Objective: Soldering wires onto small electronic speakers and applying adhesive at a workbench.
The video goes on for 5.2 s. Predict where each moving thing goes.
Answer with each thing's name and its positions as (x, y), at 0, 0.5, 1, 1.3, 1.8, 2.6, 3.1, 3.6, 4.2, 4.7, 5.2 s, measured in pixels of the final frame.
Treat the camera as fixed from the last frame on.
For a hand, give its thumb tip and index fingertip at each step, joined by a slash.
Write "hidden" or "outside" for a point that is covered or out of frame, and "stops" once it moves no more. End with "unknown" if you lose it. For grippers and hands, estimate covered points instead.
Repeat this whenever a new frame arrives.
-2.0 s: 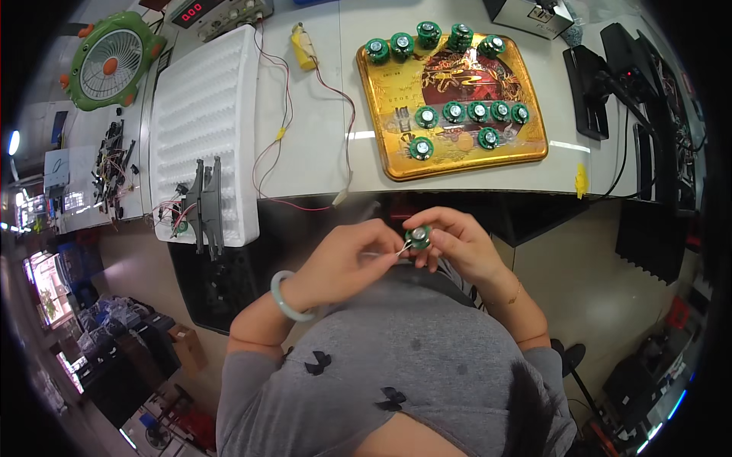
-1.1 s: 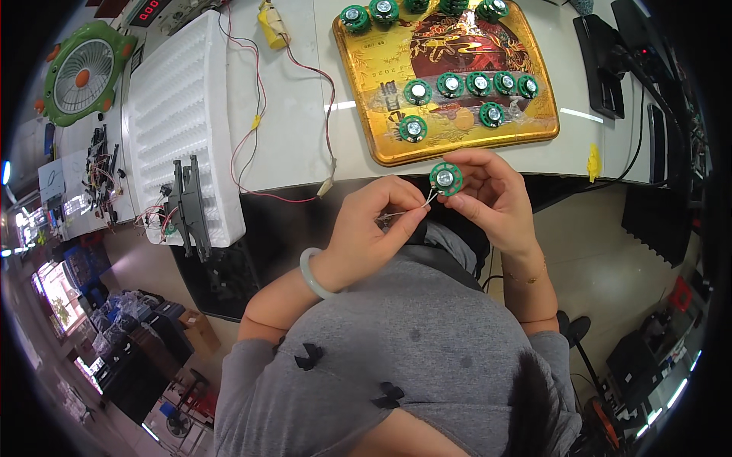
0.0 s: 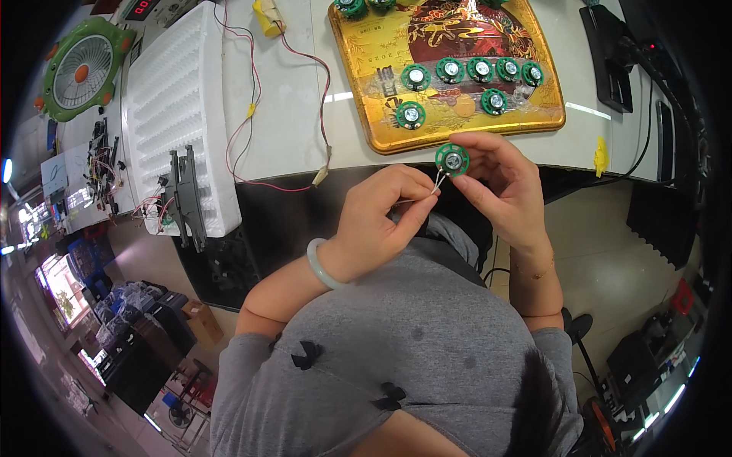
small green round speaker: (453, 160) (447, 113) stops
white-wired circuit board assembly: (437, 183) (439, 137) (439, 133) (432, 130) (437, 126) (441, 129) (441, 130) (442, 130) (441, 131) (441, 131) hidden
black soldering iron: (652, 71) (652, 71) (652, 71) (652, 71) (672, 125) (558, 145) (531, 142) (528, 140) stops
left hand: (429, 204)/(425, 199) (431, 170)/(436, 153) (426, 155)/(434, 139) (425, 148)/(428, 140) stops
right hand: (458, 182)/(455, 141) (462, 129)/(455, 101) (466, 122)/(454, 95) (619, 82)/(642, 91) (682, 152)/(680, 132) (582, 153)/(563, 131) (553, 178)/(544, 142) (552, 170)/(547, 143) (556, 178)/(545, 143) (560, 183)/(545, 143) (557, 171)/(547, 143)

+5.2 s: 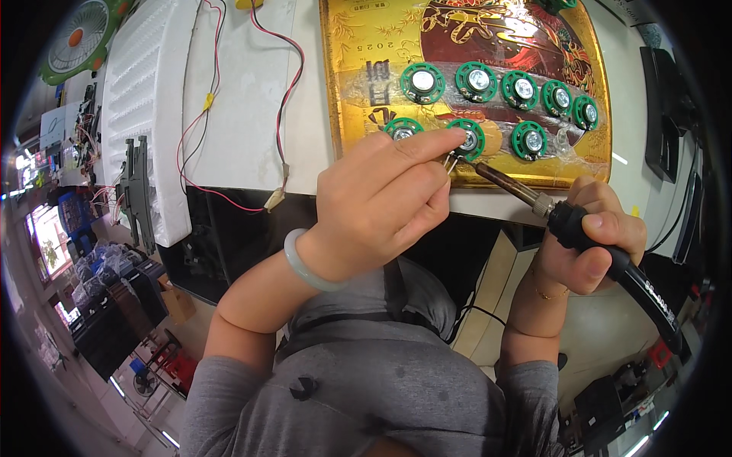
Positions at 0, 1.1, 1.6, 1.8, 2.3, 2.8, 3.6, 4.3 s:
black soldering iron: (573, 225) (576, 226) (575, 225) (573, 225) (573, 225) (589, 240) (565, 226) (566, 231)
right hand: (599, 274)/(592, 221) (602, 276)/(595, 222) (602, 276)/(595, 223) (602, 278)/(594, 223) (601, 281)/(594, 222) (617, 296)/(611, 237) (593, 287)/(587, 223) (591, 297)/(590, 229)

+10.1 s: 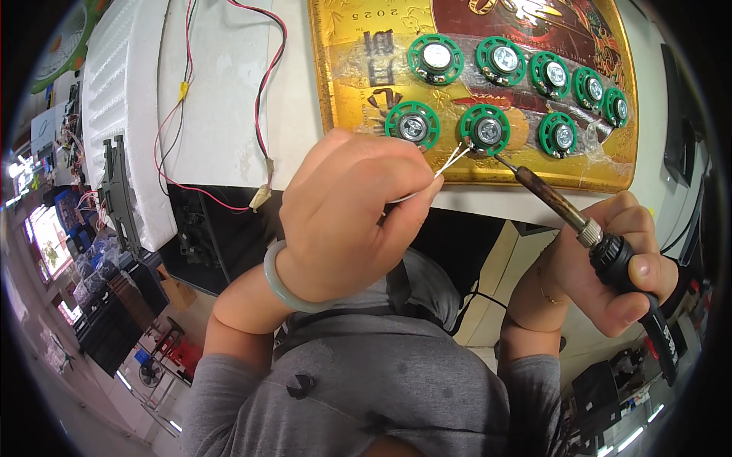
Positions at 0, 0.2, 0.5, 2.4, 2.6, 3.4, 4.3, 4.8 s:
white-wired circuit board assembly: (447, 163) hidden hidden (461, 162) (462, 162) (461, 163) (443, 151) (424, 168)
black soldering iron: (614, 260) (616, 260) (616, 260) (604, 249) (605, 250) (616, 265) hidden hidden
right hand: (629, 340)/(643, 265) (631, 341)/(642, 262) (638, 320)/(636, 257) (626, 325)/(628, 251) (627, 326)/(629, 251) (632, 330)/(633, 267) unknown

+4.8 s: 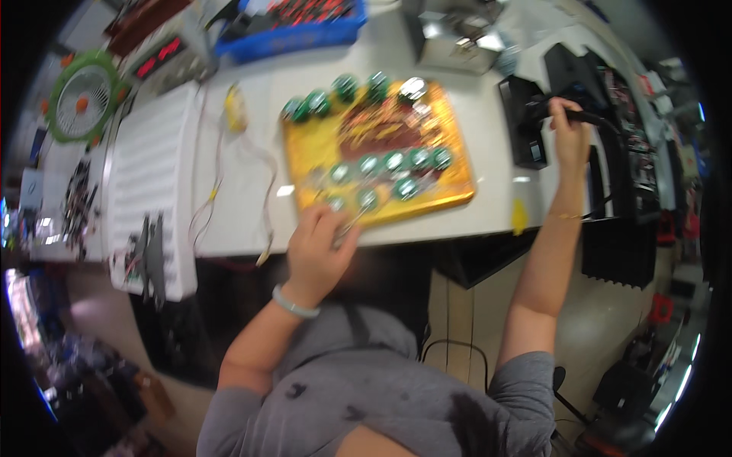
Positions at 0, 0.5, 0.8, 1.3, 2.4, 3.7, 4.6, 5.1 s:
white-wired circuit board assembly: (349, 224) (348, 247) (363, 244) (367, 245) (353, 296) (327, 240) (334, 246) (346, 244)
yellow taped power probe: (234, 110) (234, 110) (234, 110) (234, 110) (269, 220) (382, 318) (381, 311) (391, 311)
left hand: (349, 228)/(344, 216) (312, 277)/(311, 261) (337, 266)/(336, 250) (339, 286)/(337, 262) (349, 298)/(375, 282) (345, 279)/(359, 236) (355, 285)/(374, 250) (345, 250)/(359, 261)
right hand: (554, 106)/(555, 105) (457, 243)/(465, 224) (372, 269)/(371, 261) (360, 262)/(367, 266) (272, 206)/(249, 202) (389, 312)/(371, 302) (400, 306)/(373, 292) (406, 306)/(381, 293)

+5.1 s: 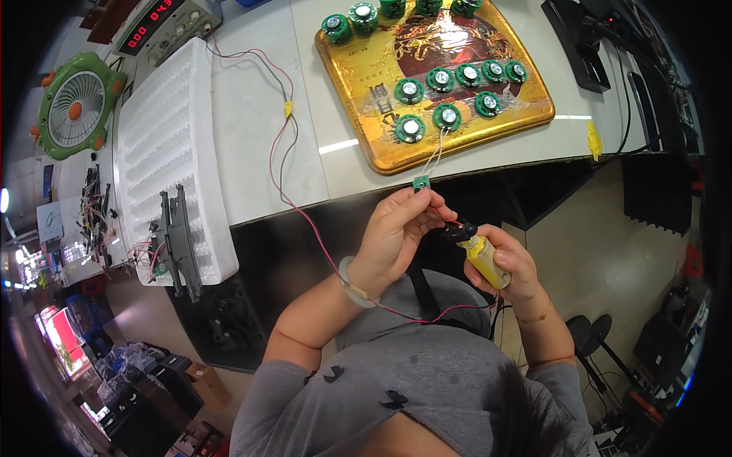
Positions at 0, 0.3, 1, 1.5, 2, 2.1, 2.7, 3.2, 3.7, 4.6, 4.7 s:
white-wired circuit board assembly: (421, 184) (421, 183) (421, 191) (415, 190) (412, 190) (415, 190) (437, 186) (441, 187) (468, 183) (451, 163) (451, 160)
black soldering iron: (612, 34) (612, 34) (612, 34) (612, 34) (612, 34) (612, 34) (612, 34) (612, 34) (630, 52) (564, 127) (566, 126)
yellow taped power probe: (485, 260) (486, 260) (482, 260) (484, 257) (468, 256) (470, 254) (284, 181) (243, 109) stops
left hand: (420, 192)/(439, 203) (419, 192)/(435, 203) (413, 184)/(433, 202) (416, 223)/(411, 210) (453, 242)/(456, 218) (453, 240)/(453, 215) (417, 231)/(414, 203) (427, 216)/(425, 193) (460, 218)/(454, 181) (460, 187)/(448, 181) (457, 186)/(449, 181)
right hand: (503, 252)/(466, 240) (502, 252)/(466, 240) (498, 251)/(460, 239) (497, 249)/(464, 233) (463, 272)/(459, 227) (463, 270)/(461, 226) (299, 212)/(294, 141) (420, 70)/(426, 44) (631, 43)/(620, 36) (601, 133)/(569, 121) (601, 133)/(571, 121)

